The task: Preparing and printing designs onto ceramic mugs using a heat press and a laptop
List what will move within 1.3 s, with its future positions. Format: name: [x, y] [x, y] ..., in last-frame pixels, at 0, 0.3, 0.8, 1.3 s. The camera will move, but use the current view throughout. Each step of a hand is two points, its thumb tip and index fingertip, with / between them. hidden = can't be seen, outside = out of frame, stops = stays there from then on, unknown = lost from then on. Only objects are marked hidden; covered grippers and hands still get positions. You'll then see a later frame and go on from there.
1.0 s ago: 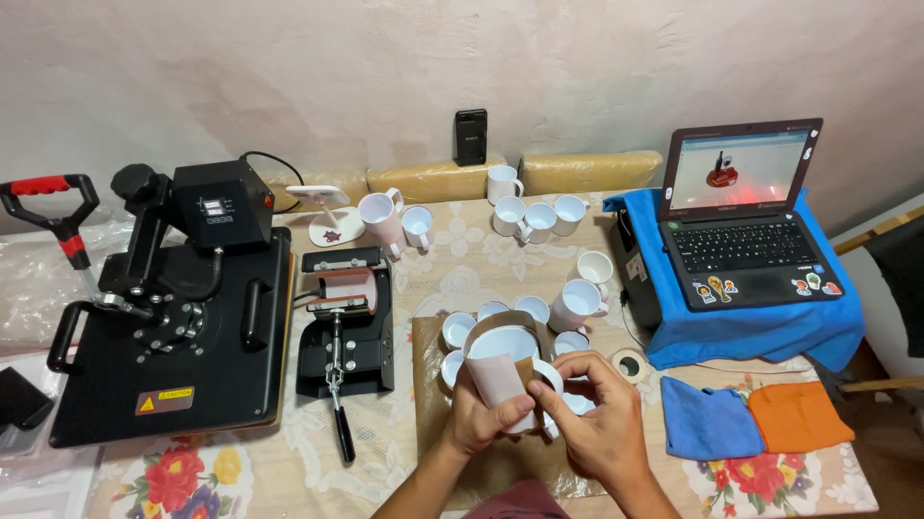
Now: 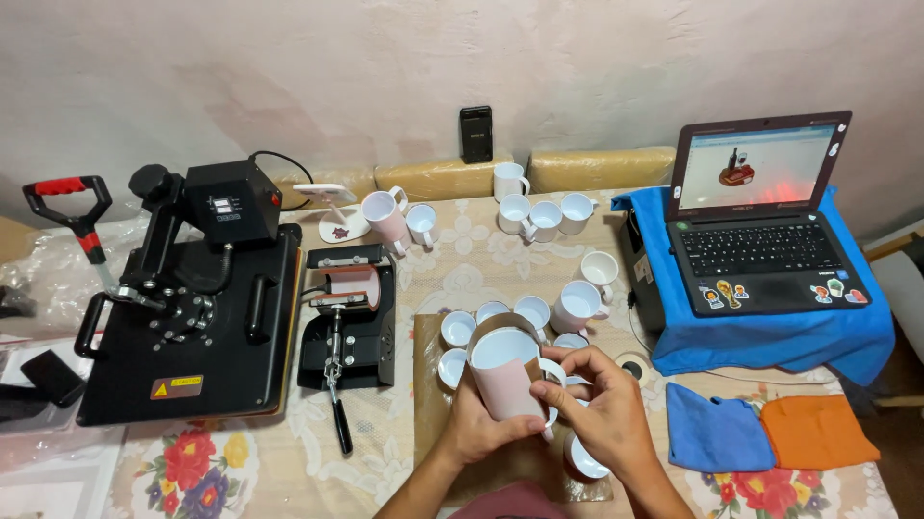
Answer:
white mug wrapped in pinkish transfer paper: [508, 375] [496, 377] [426, 379] [300, 392]
brown protective sheet strip: [504, 320] [489, 324] [417, 326] [298, 340]
left hand: [539, 419]/[522, 357] [516, 399]/[500, 351] [445, 407]/[444, 361] [298, 422]/[320, 358]
right hand: [537, 389]/[565, 382] [527, 390]/[553, 379] [449, 388]/[475, 376] [330, 405]/[358, 395]

